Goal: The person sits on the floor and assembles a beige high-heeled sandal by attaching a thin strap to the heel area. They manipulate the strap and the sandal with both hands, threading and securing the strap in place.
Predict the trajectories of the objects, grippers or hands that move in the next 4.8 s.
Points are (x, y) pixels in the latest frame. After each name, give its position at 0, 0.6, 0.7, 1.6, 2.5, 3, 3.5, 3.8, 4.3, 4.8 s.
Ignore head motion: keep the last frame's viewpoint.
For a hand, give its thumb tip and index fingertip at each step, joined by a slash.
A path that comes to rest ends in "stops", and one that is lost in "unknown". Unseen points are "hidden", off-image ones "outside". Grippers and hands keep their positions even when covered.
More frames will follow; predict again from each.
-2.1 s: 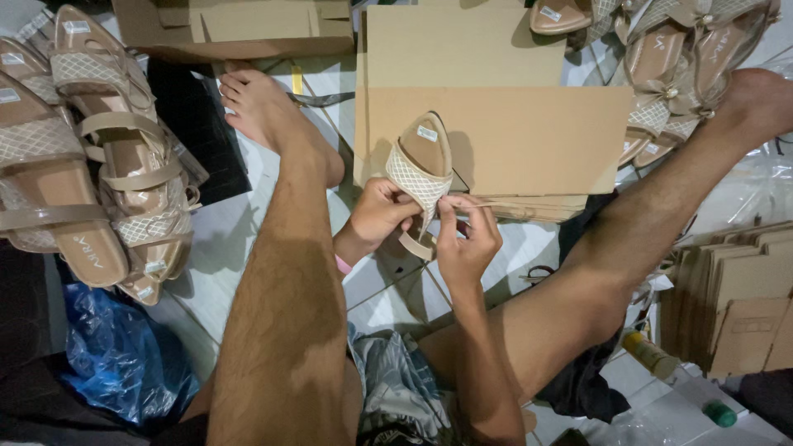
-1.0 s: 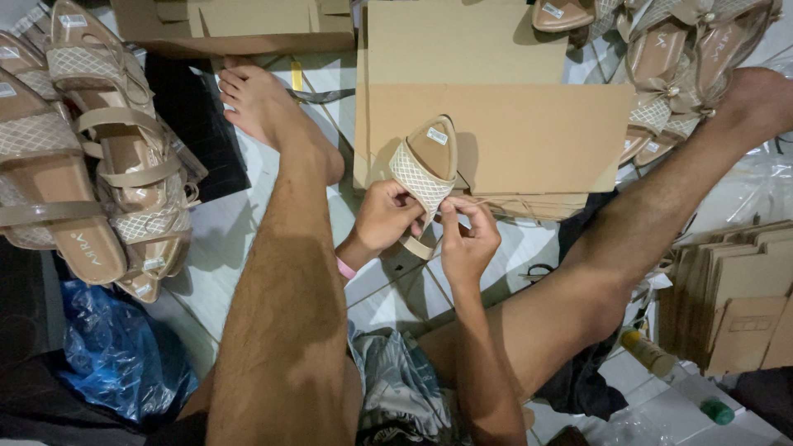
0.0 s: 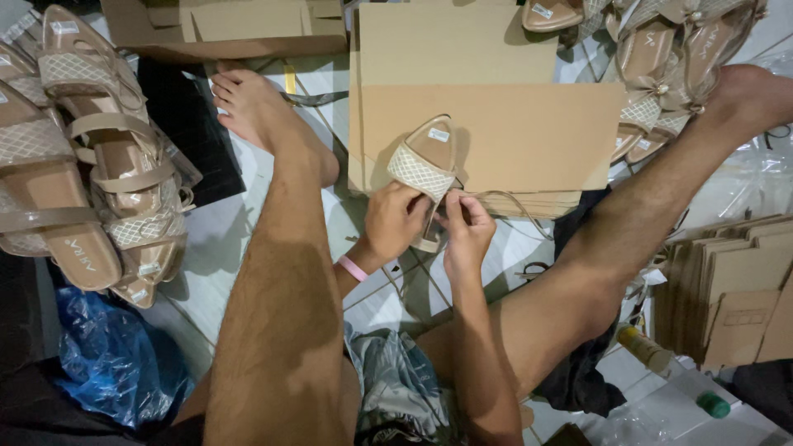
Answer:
beige sandal with woven band: (420, 181) (399, 159) (399, 159) (399, 159) (399, 159) (399, 159) (419, 177) (422, 180) (423, 184) (426, 188)
thin beige strap: (498, 196) (483, 213) (475, 213) (464, 224) (476, 225) (483, 219) (480, 213) (482, 215) (480, 219) (483, 224)
left hand: (428, 197)/(429, 190) (421, 206)/(416, 197) (427, 222)/(433, 209) (438, 231)/(441, 221) (427, 237)/(438, 223) (428, 194)/(417, 177) (430, 197)/(434, 190) (432, 200)/(440, 190) (435, 203)/(437, 209) (437, 200)/(441, 206)
right hand: (453, 197)/(449, 195) (475, 217)/(472, 215) (465, 226)/(463, 222) (452, 228)/(455, 225) (448, 228)/(456, 223) (464, 209)/(467, 206) (464, 196)/(460, 194) (463, 199)/(458, 195) (460, 202)/(459, 198) (458, 206)/(458, 204)

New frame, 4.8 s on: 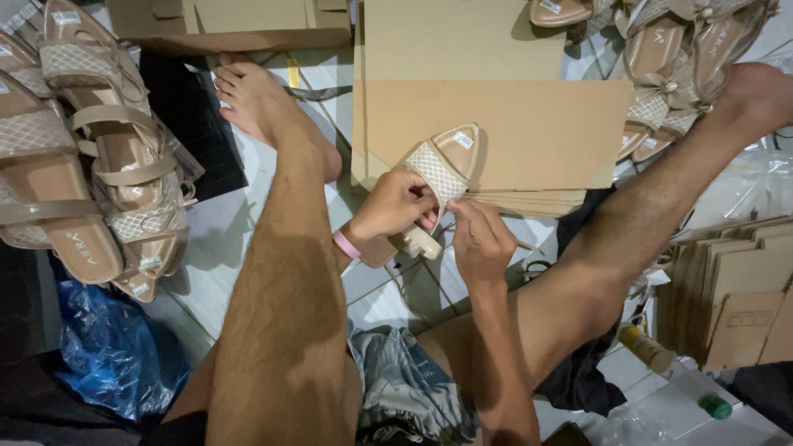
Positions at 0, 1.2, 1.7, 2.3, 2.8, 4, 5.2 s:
thin beige strap: (486, 222) (464, 219) stops
left hand: (440, 198)/(444, 203) (438, 201)/(439, 187) (441, 216)/(437, 206) stops
right hand: (461, 204)/(461, 201) (459, 208)/(463, 198) (453, 203)/(457, 194) (450, 207)/(466, 189) (449, 208)/(464, 182) (456, 207)/(466, 200) (452, 209)/(460, 201)

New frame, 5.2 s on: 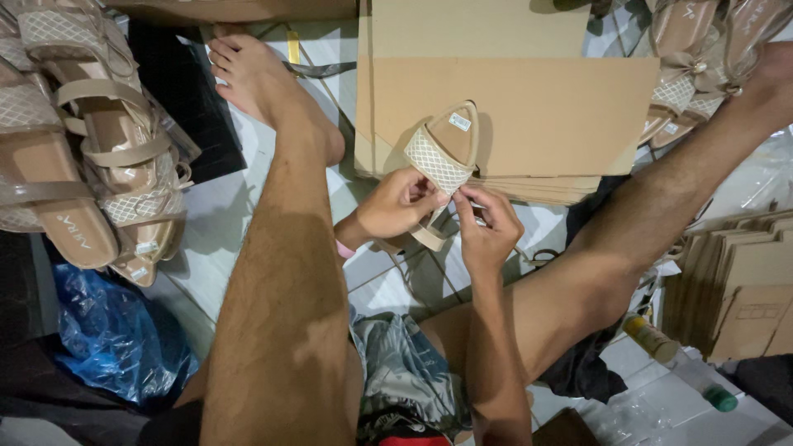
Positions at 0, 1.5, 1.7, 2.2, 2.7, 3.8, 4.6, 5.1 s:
right hand: (459, 195)/(467, 187) (464, 197)/(467, 192) (462, 197)/(464, 194) (458, 200)/(464, 194) (466, 199)/(468, 195) (458, 199)/(461, 195) (463, 199)/(467, 191) (483, 197)/(467, 192)

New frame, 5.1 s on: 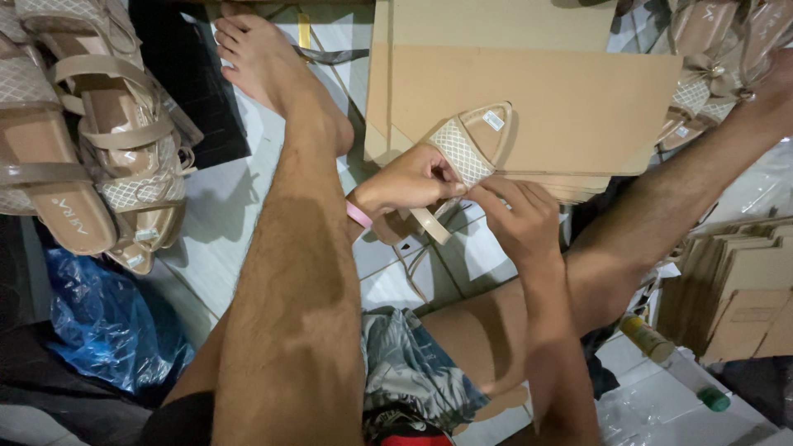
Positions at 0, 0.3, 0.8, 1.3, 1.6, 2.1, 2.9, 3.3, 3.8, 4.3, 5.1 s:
beige sandal with woven band: (449, 166) (450, 167) (449, 168) (452, 171) (452, 169) (446, 169) (448, 168) (450, 168) (452, 171) (454, 171) (408, 196)
left hand: (461, 192)/(459, 195) (463, 190)/(460, 192) (457, 191)/(455, 192) (458, 190)/(455, 186) (460, 192)/(456, 189) (456, 194)/(450, 191) (460, 191)/(456, 187) (457, 195)/(458, 186) (455, 201)/(449, 197) (459, 202)/(459, 193) (421, 231)/(421, 217)
right hand: (490, 194)/(476, 188) (481, 190)/(484, 190) (483, 190)/(483, 191) (484, 195)/(472, 190) (484, 190)/(482, 186) (476, 191)/(476, 185) (481, 191)/(482, 190) (483, 193)/(479, 188) (479, 203)/(477, 194) (482, 205)/(480, 197) (465, 202)/(470, 179)

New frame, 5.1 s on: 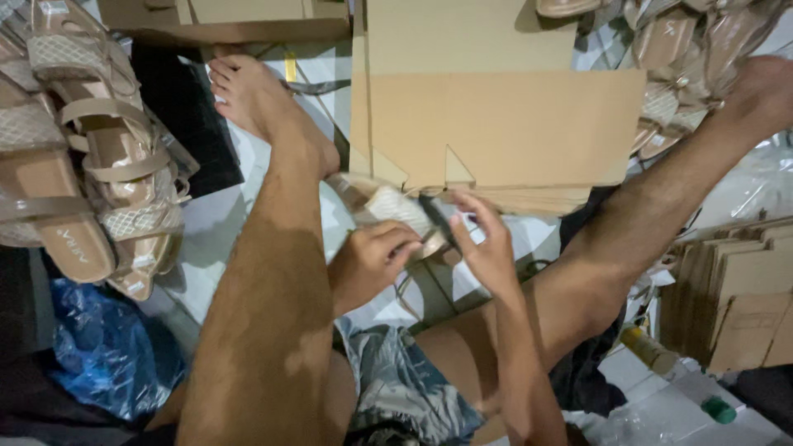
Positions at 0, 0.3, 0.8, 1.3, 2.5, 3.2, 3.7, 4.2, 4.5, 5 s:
beige sandal with woven band: (396, 214) (410, 227) (409, 242) (429, 213) (433, 206) (427, 209) (428, 214) (436, 196) (433, 199) (432, 207)
thin beige strap: hidden (420, 189) (446, 184) (477, 135) (477, 135) (485, 130) (466, 130) (462, 110) (466, 110) (461, 117)
left hand: (411, 248)/(410, 234) (417, 227)/(416, 210) (419, 224)/(416, 207) (426, 228)/(421, 211) (441, 211)/(445, 189) (442, 211)/(451, 201) (428, 214)/(433, 207) (435, 212)/(443, 207) (431, 223)/(438, 220) (433, 226)/(438, 222)
right hand: (454, 218)/(458, 195) (456, 211)/(469, 183) (481, 208)/(492, 187) (468, 200)/(467, 187) (463, 227)/(470, 217) (441, 169)/(442, 160) (427, 250)/(461, 198) (455, 218)/(467, 193) (455, 222)/(466, 195) (462, 184)/(458, 176)

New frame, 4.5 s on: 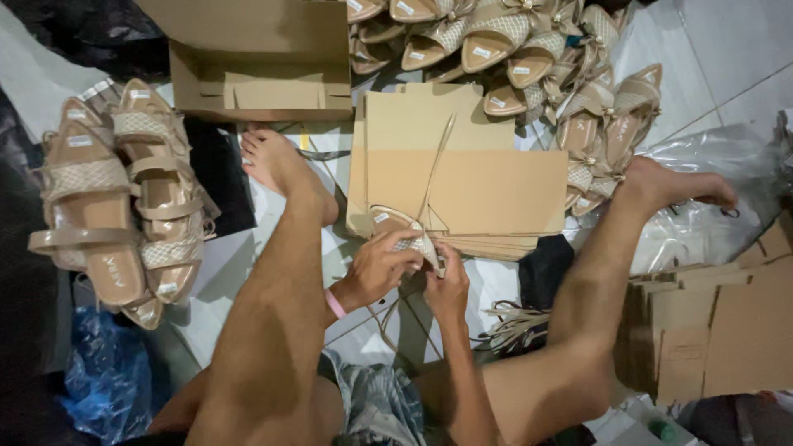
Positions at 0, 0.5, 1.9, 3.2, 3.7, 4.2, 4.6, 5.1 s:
beige sandal with woven band: (411, 245) (410, 250) (416, 254) (420, 264) (420, 259) (426, 264) stops
thin beige strap: (432, 171) (432, 178) (438, 179) (439, 264) (423, 260) (413, 272) (428, 315) (409, 261)
left hand: (410, 264)/(415, 261) (411, 266)/(416, 262) (420, 276)/(423, 246) (428, 253)/(425, 247) (423, 269)/(423, 267) (425, 256)/(426, 251) (429, 250)/(429, 247) (426, 250)/(429, 243)
right hand: (431, 267)/(440, 244) (436, 234)/(433, 228) (432, 208)/(433, 207) (478, 313)/(478, 310) (440, 287)/(440, 282) (457, 306)/(467, 291) (455, 398)/(448, 388) (413, 274)/(410, 269)

